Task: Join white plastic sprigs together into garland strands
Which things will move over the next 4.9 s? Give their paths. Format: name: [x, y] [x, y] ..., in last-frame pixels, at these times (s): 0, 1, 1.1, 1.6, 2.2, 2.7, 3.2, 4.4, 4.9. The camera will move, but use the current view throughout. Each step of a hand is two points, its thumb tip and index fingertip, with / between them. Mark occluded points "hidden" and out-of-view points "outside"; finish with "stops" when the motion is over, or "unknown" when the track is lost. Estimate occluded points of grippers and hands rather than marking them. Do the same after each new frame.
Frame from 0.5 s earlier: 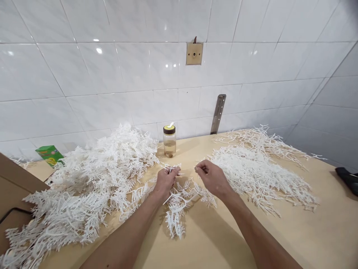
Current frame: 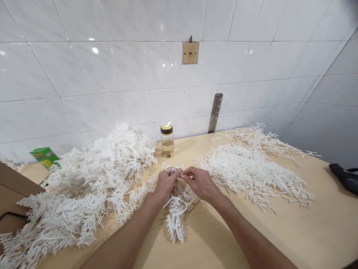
white plastic sprig garland strand: [178, 200] [183, 198] [182, 197] [187, 194] [190, 184] [187, 187] [187, 193] [178, 187] [184, 198]
left hand: [184, 169]/[178, 176] [177, 165]/[185, 169] [177, 165]/[185, 167] [185, 168]/[183, 163] [186, 171]/[183, 177] [183, 173]/[184, 176] [184, 173]/[184, 179] [169, 175]/[172, 174] [186, 182]/[185, 182]
right hand: [183, 175]/[183, 178] [219, 157]/[220, 156] [201, 163]/[201, 164] [194, 165]/[194, 170] [196, 167]/[193, 167] [195, 173]/[194, 174] [192, 184]/[194, 187] [189, 183]/[192, 190] [199, 163]/[191, 171]

